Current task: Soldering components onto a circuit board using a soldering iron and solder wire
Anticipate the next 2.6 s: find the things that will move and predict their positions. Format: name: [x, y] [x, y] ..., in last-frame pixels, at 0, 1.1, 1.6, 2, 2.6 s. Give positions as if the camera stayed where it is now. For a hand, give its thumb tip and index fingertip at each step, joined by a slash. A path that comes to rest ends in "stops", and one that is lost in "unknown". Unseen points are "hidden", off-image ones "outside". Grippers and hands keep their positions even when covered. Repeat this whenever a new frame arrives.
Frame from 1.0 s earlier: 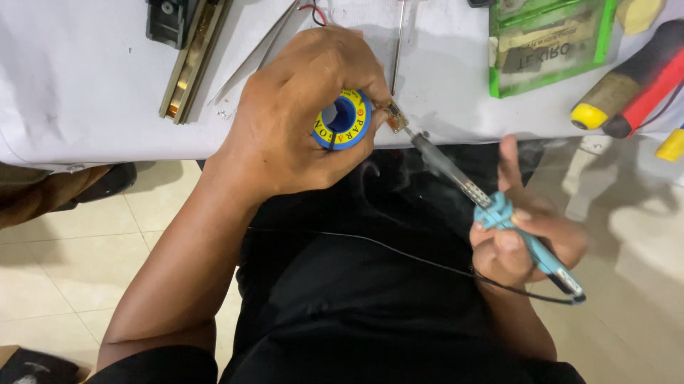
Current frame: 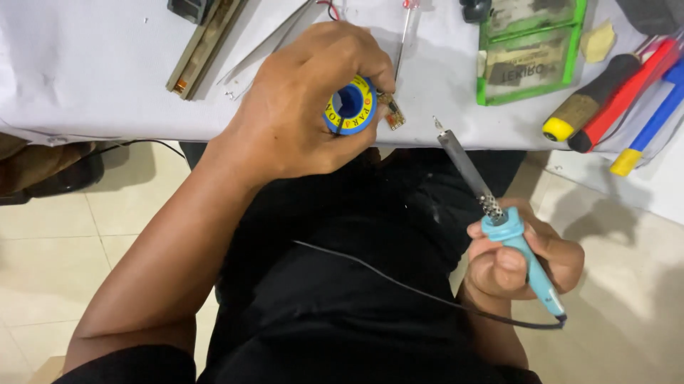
light blue soldering iron: [500, 223] [463, 194] stops
left hand: [361, 111]/[383, 89] [368, 102]/[385, 88] [371, 109]/[385, 89] [370, 108]/[386, 88] [377, 101]/[386, 87]
right hand: [513, 249]/[530, 238] [483, 217]/[489, 205] stops

